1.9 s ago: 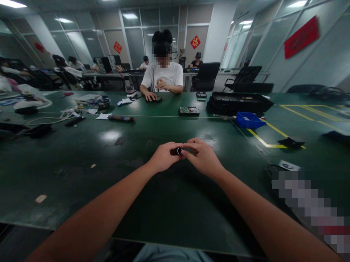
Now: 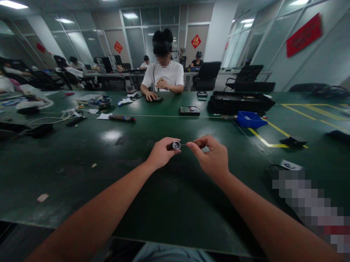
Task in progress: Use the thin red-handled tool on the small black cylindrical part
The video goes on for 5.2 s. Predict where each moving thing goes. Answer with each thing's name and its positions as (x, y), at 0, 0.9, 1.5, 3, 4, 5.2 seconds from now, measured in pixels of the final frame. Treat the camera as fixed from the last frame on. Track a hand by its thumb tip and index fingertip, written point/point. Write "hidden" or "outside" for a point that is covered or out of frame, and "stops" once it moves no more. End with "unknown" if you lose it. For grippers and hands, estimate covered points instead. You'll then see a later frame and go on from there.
right hand: (189, 143)/(195, 146) (203, 133)/(197, 138) (196, 138)/(193, 139) (198, 138)/(195, 138) (200, 135)/(196, 138) (192, 143)/(189, 143)

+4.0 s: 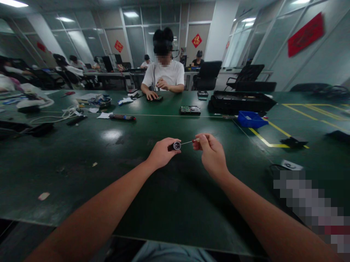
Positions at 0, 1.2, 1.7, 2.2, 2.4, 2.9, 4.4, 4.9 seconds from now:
right hand: (200, 135)/(196, 137) (192, 142)/(189, 142) (201, 133)/(195, 137) (201, 135)/(196, 136) (197, 137)/(194, 137) (192, 143)/(188, 143) (192, 142)/(189, 142) (204, 133)/(200, 135)

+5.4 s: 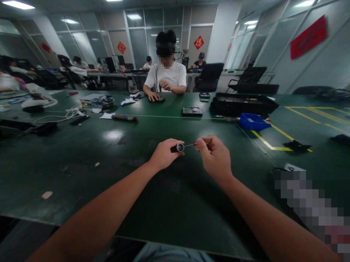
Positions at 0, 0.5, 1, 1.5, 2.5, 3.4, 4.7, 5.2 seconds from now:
small round metal insert: (180, 148) (180, 146) (180, 146) (180, 147) (180, 148) (180, 147) (180, 149) (185, 155)
right hand: (198, 139)/(199, 144) (197, 144)/(193, 143) (209, 134)/(204, 138) (196, 141)/(198, 145) (200, 139)/(196, 140) (200, 139)/(198, 141) (203, 137)/(200, 140) (201, 140)/(199, 142)

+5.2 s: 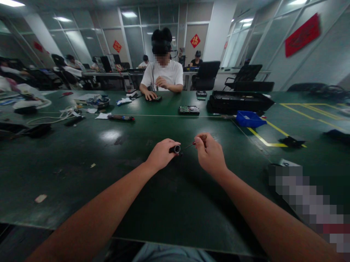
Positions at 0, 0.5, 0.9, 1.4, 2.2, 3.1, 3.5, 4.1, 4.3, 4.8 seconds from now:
thin red-handled screwdriver: (194, 143) (196, 147) (194, 149) (192, 151) (190, 148) (192, 148) (191, 147) (190, 144) (194, 143) (191, 141)
small round metal insert: (182, 154) (187, 160) (185, 156) (182, 150) hidden hidden hidden (175, 145) stops
left hand: (178, 153)/(182, 145) (176, 152)/(179, 142) (177, 152)/(180, 143) (182, 154)/(185, 146) (183, 157)/(188, 151) (182, 156)/(185, 150) (179, 152)/(180, 148) (178, 150)/(179, 141) stops
right hand: (197, 138)/(195, 141) (194, 145)/(190, 145) (187, 161)/(187, 161) (185, 150)/(181, 149) (184, 152)/(185, 145) (184, 151)/(185, 139) (182, 149)/(185, 142) (187, 145)/(186, 142) (188, 143)/(187, 139) (192, 140)/(190, 138)

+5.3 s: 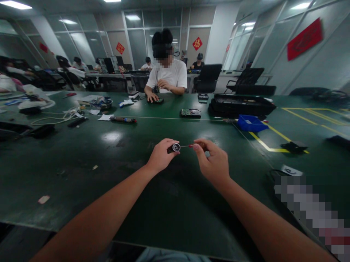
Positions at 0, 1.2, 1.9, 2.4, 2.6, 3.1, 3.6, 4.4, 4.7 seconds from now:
right hand: (196, 144)/(194, 142) (186, 148)/(195, 154) (187, 149)/(197, 156) (186, 150)/(198, 159) (191, 146)/(190, 145) (203, 138)/(198, 141) (203, 140)/(199, 141) (193, 149)/(189, 148) (197, 145)/(194, 142)

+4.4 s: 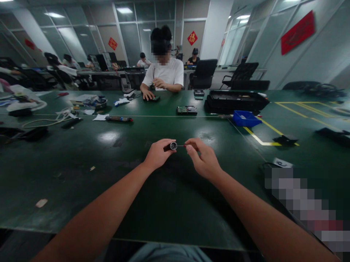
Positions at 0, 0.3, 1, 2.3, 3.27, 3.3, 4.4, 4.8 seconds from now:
thin red-handled screwdriver: (188, 146) (188, 144) (193, 144) (188, 148) (193, 141) stops
right hand: (188, 146)/(184, 146) (192, 143)/(189, 140) (201, 136)/(195, 139) (186, 149)/(186, 150) (200, 135)/(196, 137) (199, 136)/(196, 138) (196, 137)/(192, 139) (200, 137)/(196, 139)

